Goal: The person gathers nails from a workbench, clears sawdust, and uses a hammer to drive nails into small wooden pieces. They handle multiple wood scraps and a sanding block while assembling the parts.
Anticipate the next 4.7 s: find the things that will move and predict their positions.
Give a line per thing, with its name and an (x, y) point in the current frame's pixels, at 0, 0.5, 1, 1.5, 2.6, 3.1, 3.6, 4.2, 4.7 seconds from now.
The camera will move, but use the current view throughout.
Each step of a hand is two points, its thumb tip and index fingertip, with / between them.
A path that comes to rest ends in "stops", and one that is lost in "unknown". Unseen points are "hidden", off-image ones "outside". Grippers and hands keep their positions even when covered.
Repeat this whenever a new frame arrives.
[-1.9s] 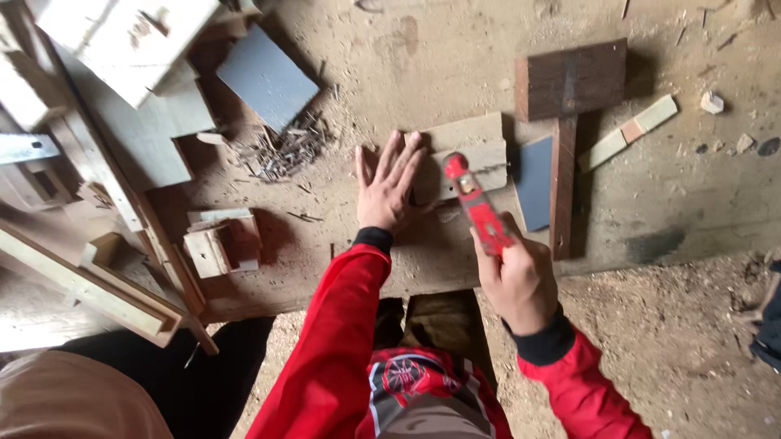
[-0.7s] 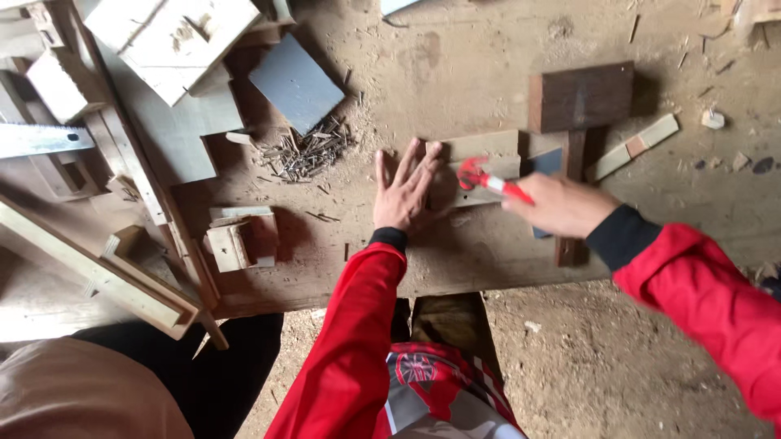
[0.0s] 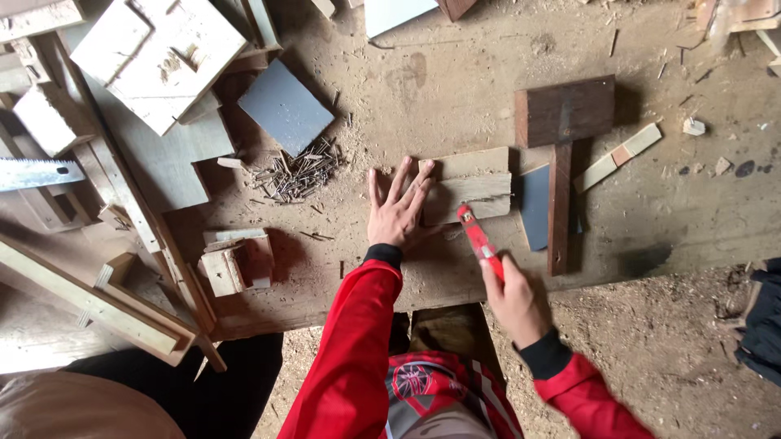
red claw hammer: (481, 244) (464, 281) (465, 244) (429, 266) (445, 224) (444, 235) (470, 240) (469, 231) (499, 268)
left hand: (436, 221)/(431, 174) (428, 227)/(425, 176) (440, 226)/(428, 177) (415, 213)/(423, 180) (408, 203)/(424, 175) (415, 198)/(426, 169) (411, 198)/(424, 175) (428, 223)/(425, 176) (413, 205)/(427, 177)
right hand: (484, 264)/(489, 274) (468, 280)/(478, 275) (472, 265)/(481, 270) (448, 275)/(458, 279) (453, 253)/(456, 260) (456, 262)/(462, 263) (469, 264)/(479, 256) (471, 257)/(474, 259) (483, 273)/(484, 271)

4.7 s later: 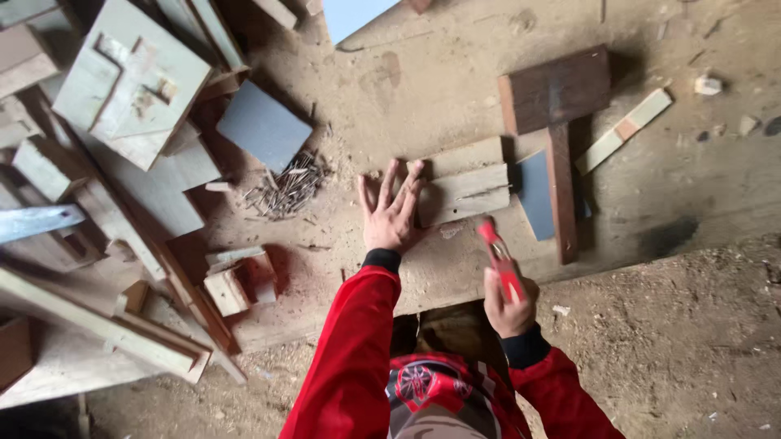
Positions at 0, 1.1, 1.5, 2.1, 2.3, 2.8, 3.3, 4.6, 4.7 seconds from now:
red claw hammer: (502, 260) (494, 231) (507, 209) (492, 213) (505, 209) (520, 236) (512, 234) (489, 238) (508, 230)
small metal nail: hidden hidden hidden hidden (286, 238) (397, 245) (452, 202) (455, 211) (453, 208)
left hand: (409, 201)/(418, 171) (422, 219)/(414, 172) (369, 211)/(352, 187) (281, 226)/(271, 211) (290, 241)/(287, 240) (399, 250)/(396, 241) (446, 206)/(445, 203) stops
right hand: (485, 266)/(486, 264) (486, 248)/(495, 262) (496, 227)/(504, 245) (483, 232)/(491, 242) (495, 232)/(504, 246) (510, 258)/(518, 268) (504, 256)/(510, 265) (482, 255)/(484, 268) (493, 251)/(494, 266)

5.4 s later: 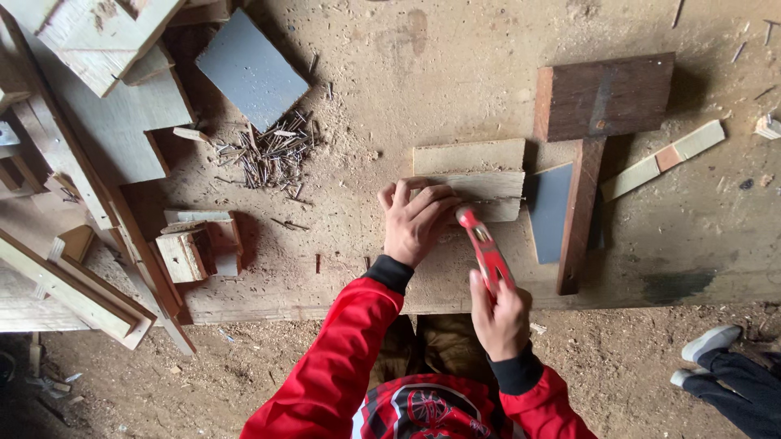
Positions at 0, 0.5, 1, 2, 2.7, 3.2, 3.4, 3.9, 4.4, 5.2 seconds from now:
red claw hammer: (486, 251) (484, 247) (501, 259) (505, 258) (476, 285) (486, 269) (469, 278) (425, 265) (445, 240) (425, 259)
left hand: (455, 209)/(456, 194) (453, 213)/(455, 195) (451, 210)/(453, 197) (400, 193)/(429, 159) (412, 198)/(430, 157) (399, 193)/(426, 158) (405, 195)/(426, 158) (423, 206)/(430, 159) (422, 211)/(429, 162) (423, 213)/(429, 162)
right hand: (474, 274)/(474, 283) (472, 273)/(470, 281) (479, 274)/(478, 270) (488, 272)/(493, 262) (463, 280)/(461, 277) (465, 275)/(467, 267) (456, 281)/(457, 275) (431, 289)/(442, 291) (448, 267)/(448, 277) (439, 277)/(444, 282)

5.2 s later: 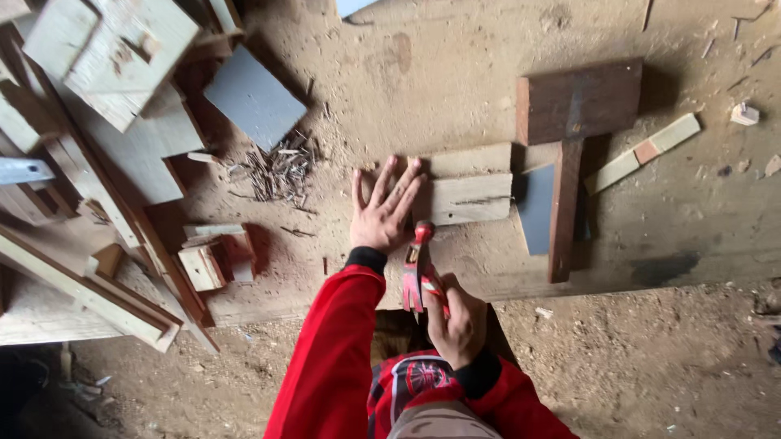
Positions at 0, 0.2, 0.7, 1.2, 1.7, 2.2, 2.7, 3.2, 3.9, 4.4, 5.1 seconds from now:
red claw hammer: (422, 271) (445, 252) (461, 272) (467, 260) (501, 269) (501, 251) (475, 243) (489, 240) (461, 237) (462, 236) (488, 270)
small metal nail: hidden hidden hidden (285, 219) (407, 222) (446, 210) (450, 210) (449, 210) (446, 208) (446, 206) (444, 220)
left hand: (422, 227)/(423, 181) (427, 230)/(424, 179) (324, 207)/(314, 180) (285, 228)/(284, 217) (404, 223)/(400, 205) (445, 207)/(443, 205) (445, 207)/(444, 204) (444, 209)/(444, 204) (445, 212)/(446, 201) (447, 211)/(443, 201) (443, 214)/(442, 207)
right hand: (435, 287)/(441, 291) (450, 274)/(450, 277) (450, 299)/(465, 307) (451, 288)/(463, 301) (482, 291)/(489, 299) (485, 277)/(492, 289) (465, 269)/(469, 284) (480, 265)/(480, 282) (455, 260)/(463, 275) (456, 257)/(465, 276) (472, 285)/(469, 282)

